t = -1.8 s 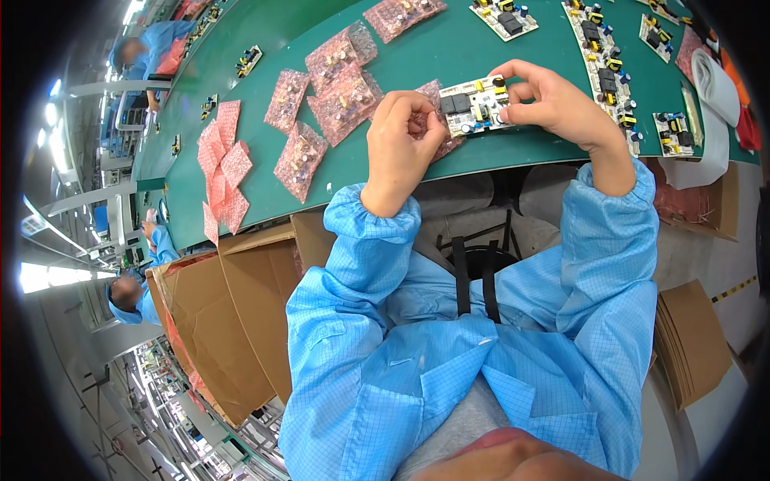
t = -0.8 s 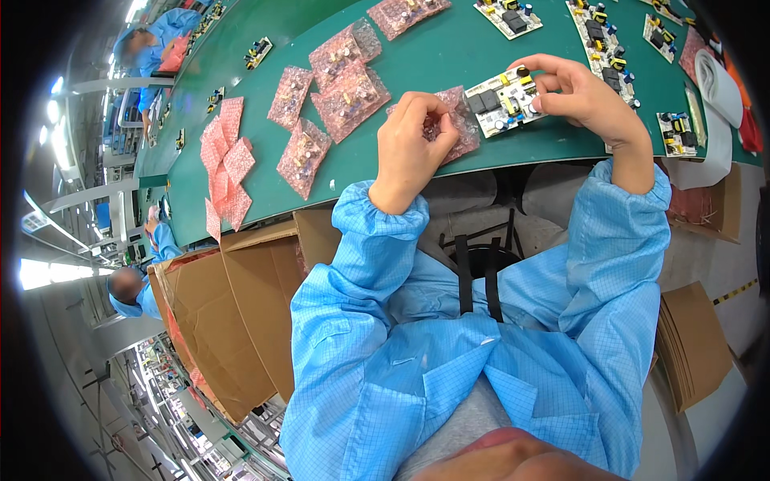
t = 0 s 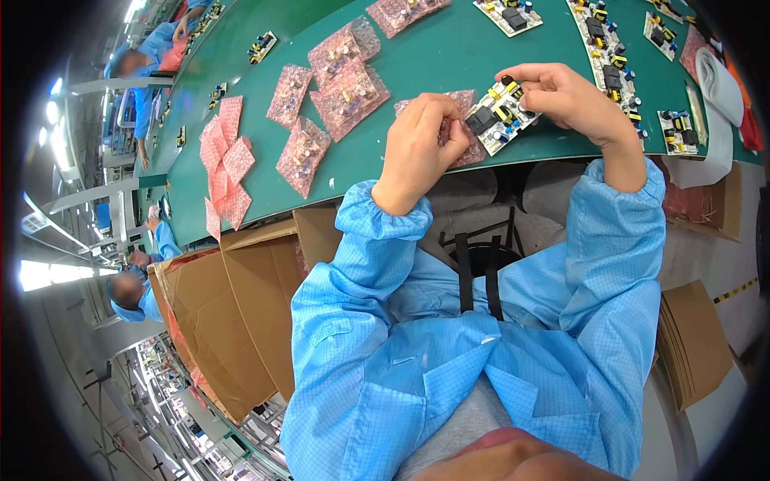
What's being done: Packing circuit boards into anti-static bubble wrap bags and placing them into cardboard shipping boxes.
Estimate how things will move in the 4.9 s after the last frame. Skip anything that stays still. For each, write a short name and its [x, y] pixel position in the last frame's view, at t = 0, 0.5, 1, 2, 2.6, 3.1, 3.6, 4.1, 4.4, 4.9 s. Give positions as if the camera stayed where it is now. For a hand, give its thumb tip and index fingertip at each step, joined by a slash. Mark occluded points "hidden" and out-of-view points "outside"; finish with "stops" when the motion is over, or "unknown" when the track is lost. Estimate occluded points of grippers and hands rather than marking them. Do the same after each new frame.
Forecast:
circuit board: [499, 114] [480, 104] [462, 108] [406, 115] [364, 139] [387, 146] stops
pink bubble wrap bag: [448, 126] [449, 129] [440, 121] [395, 119] [362, 140] [387, 146] stops
circuit board: [508, 12] [508, 12] [508, 12] [508, 12] [508, 12] [508, 12] [510, 10] [500, 36] [511, 55] [538, 49]
pink bubble wrap bag: [238, 159] [238, 159] [238, 159] [238, 159] [238, 159] [239, 157] [229, 123] [451, 73] [444, 89] [449, 77]
left hand: [455, 124]/[452, 115] [450, 119]/[448, 107] [443, 117]/[440, 107] [391, 113]/[382, 102] [354, 146]/[327, 118] [257, 156]/[245, 147] [250, 127]/[244, 128] [439, 86]/[428, 85] [410, 74]/[388, 48] [479, 110]/[489, 70]
right hand: [520, 98]/[494, 79] [508, 104]/[484, 73] [493, 117]/[472, 80] [442, 121]/[437, 84] [402, 139]/[380, 90] [444, 99]/[436, 65] [502, 31]/outside [491, 52]/[525, 13] [503, 70]/[535, 34] [529, 38]/[551, 24]

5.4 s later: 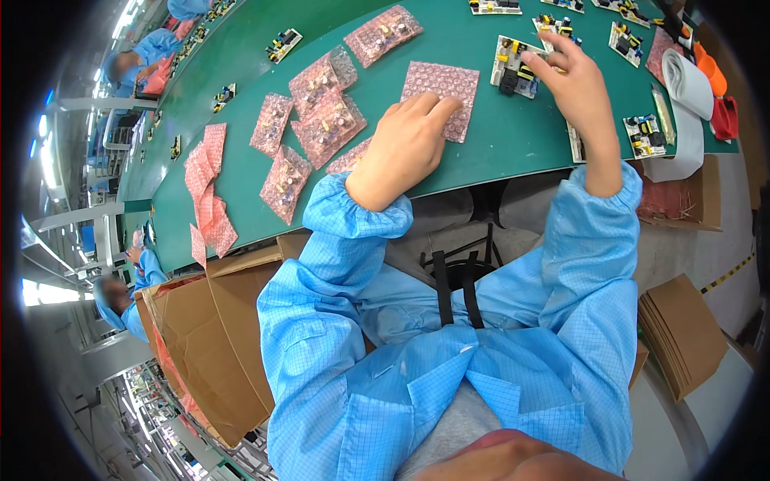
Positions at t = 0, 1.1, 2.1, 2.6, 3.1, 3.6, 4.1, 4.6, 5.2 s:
circuit board: [517, 67] [514, 71] [511, 73] [504, 75] [490, 91] [488, 97] [485, 83] [478, 88] [453, 91]
pink bubble wrap bag: [439, 99] [431, 91] [443, 103] [442, 96] [440, 92] [456, 102] [455, 87] [464, 95] [453, 92]
left hand: [440, 134]/[454, 116] [444, 110]/[455, 92] [453, 108]/[460, 96] [445, 92]/[439, 85] [447, 89]/[439, 83] [463, 99]/[462, 91] [455, 89]/[450, 80] [468, 99]/[463, 91] [465, 94]/[462, 79]
right hand: [527, 53]/[540, 40] [524, 83]/[537, 73] [526, 86]/[538, 61] [522, 89]/[532, 67] [512, 103]/[519, 74] [511, 103]/[513, 77] [504, 90]/[510, 59] [499, 99]/[499, 63] [475, 103]/[475, 61]

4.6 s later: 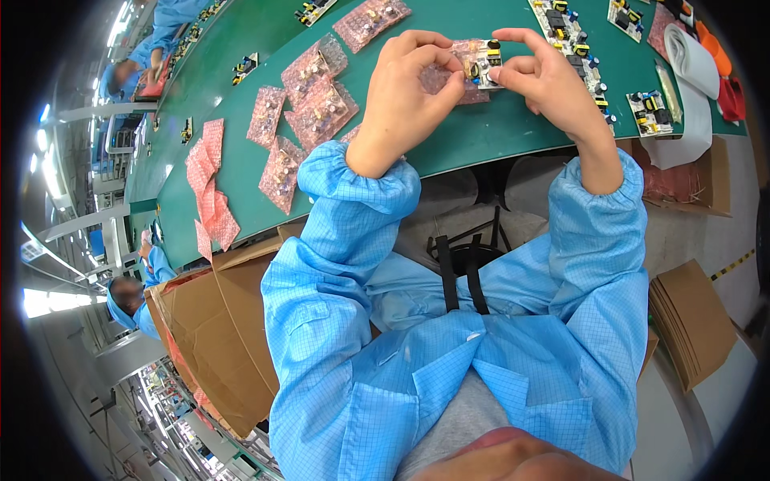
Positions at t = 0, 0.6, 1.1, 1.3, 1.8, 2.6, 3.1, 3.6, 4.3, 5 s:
circuit board: [469, 66] [442, 70] [417, 67] [410, 69] [392, 76] [396, 87] [399, 93] [391, 104] [401, 120] [416, 66]
pink bubble wrap bag: [450, 72] [439, 70] [415, 68] [408, 69] [387, 77] [392, 88] [396, 94] [388, 109] [401, 124] [415, 66]
left hand: [458, 78]/[453, 70] [455, 72]/[450, 57] [409, 59]/[378, 37] [377, 56]/[367, 40] [372, 68]/[375, 58] [358, 67]/[376, 51] [354, 62]/[376, 48] [369, 100]/[389, 84] [383, 115]/[405, 97] [387, 176]/[364, 132]
right hand: [491, 76]/[491, 40] [466, 81]/[465, 39] [450, 78]/[449, 37] [446, 76]/[441, 38] [436, 78]/[444, 61] [446, 70]/[441, 66] [435, 78]/[423, 83] [439, 80]/[413, 79] [436, 99]/[410, 99] [445, 43]/[441, 48]

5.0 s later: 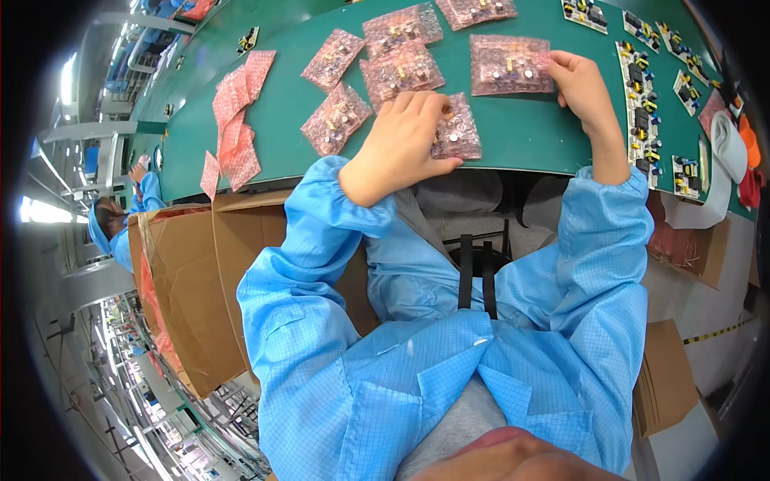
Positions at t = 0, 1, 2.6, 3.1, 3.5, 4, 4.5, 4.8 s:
circuit board: [443, 130] [419, 126] stops
pink bubble wrap bag: [443, 130] [419, 126] stops
circuit board: [513, 65] [475, 61] stops
pink bubble wrap bag: [511, 65] [475, 61] stops
circuit board: hidden hidden outside [569, 94] [581, 96] [575, 93] [593, 88] [593, 83]
pink bubble wrap bag: hidden hidden [231, 94] [244, 87] [315, 14] [525, 140] [515, 129] [518, 121]
left hand: [452, 156]/[446, 106] [343, 65]/[321, 40] [282, 85]/[264, 73] [275, 73]/[268, 77] [309, 58]/[303, 47] [528, 175]/[542, 137] [535, 180]/[541, 146] [515, 161]/[534, 149]
right hand: [541, 56]/[532, 58] [542, 24]/[542, 22] outside [555, 111]/[585, 73] [588, 124]/[612, 91] [565, 114]/[598, 90] [577, 113]/[603, 86] [587, 109]/[605, 80]

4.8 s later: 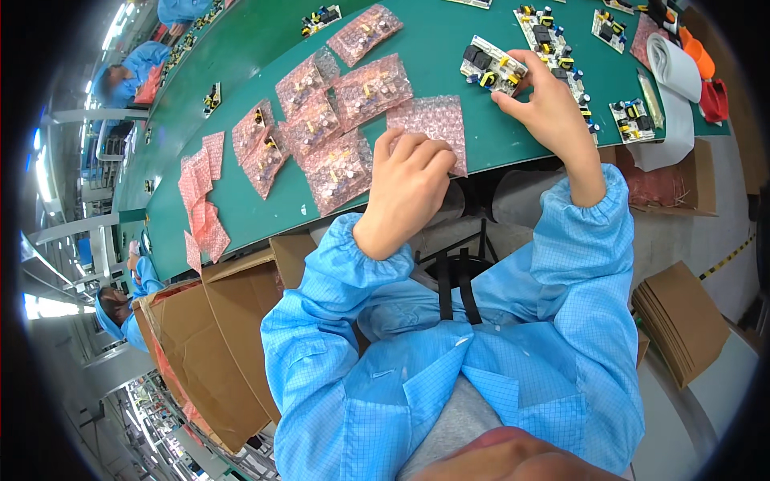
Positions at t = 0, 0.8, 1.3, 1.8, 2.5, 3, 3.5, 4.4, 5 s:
circuit board: [493, 66] [492, 69] [495, 68] [496, 67] [487, 70] [481, 116] [478, 115] [461, 114] [460, 143]
pink bubble wrap bag: [427, 135] [452, 138] [448, 140] [435, 159] [426, 131] [423, 127] [442, 130] [439, 122] [457, 142]
left hand: [437, 173]/[450, 156] [419, 162]/[430, 154] [463, 166]/[478, 146] [447, 185]/[453, 169] [442, 145]/[439, 135] [441, 138]/[434, 135] [447, 138]/[443, 132] [449, 123]/[444, 120] [471, 163]/[450, 113]
right hand: [498, 94]/[510, 57] [508, 91]/[521, 72] [503, 94]/[517, 67] [512, 88]/[523, 53] [517, 84]/[516, 45] [510, 113]/[492, 82] [502, 108]/[490, 85] [485, 116]/[473, 86] [494, 163]/[492, 115]

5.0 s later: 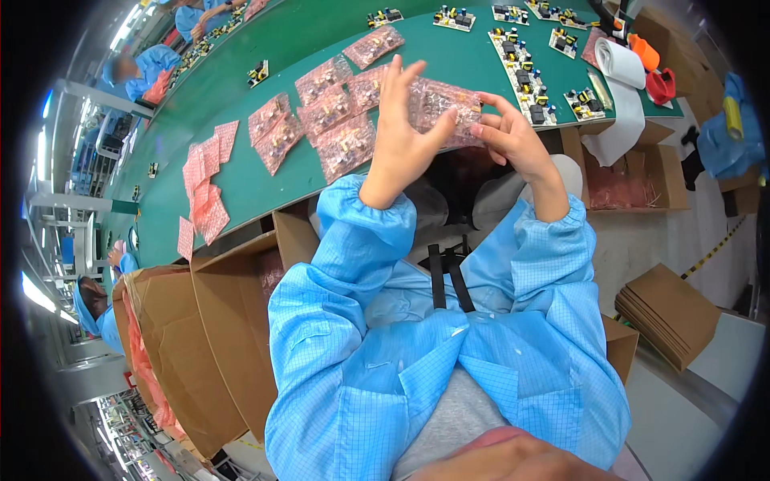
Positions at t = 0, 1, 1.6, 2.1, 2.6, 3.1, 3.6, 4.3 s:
circuit board: [446, 114] [422, 53] stops
pink bubble wrap bag: [444, 114] [422, 53] stops
yellow tape roll: hidden hidden [744, 166] [721, 86] hidden hidden hidden hidden
left hand: [456, 119]/[440, 82] [502, 59]/[499, 44] [699, 173]/[683, 156] [664, 107]/[651, 109] [697, 40]/[699, 59] unknown
right hand: [473, 126]/[469, 98] [500, 36]/[497, 34] [673, 250]/[662, 254] [675, 226]/[669, 228] [718, 96]/[721, 88] unknown

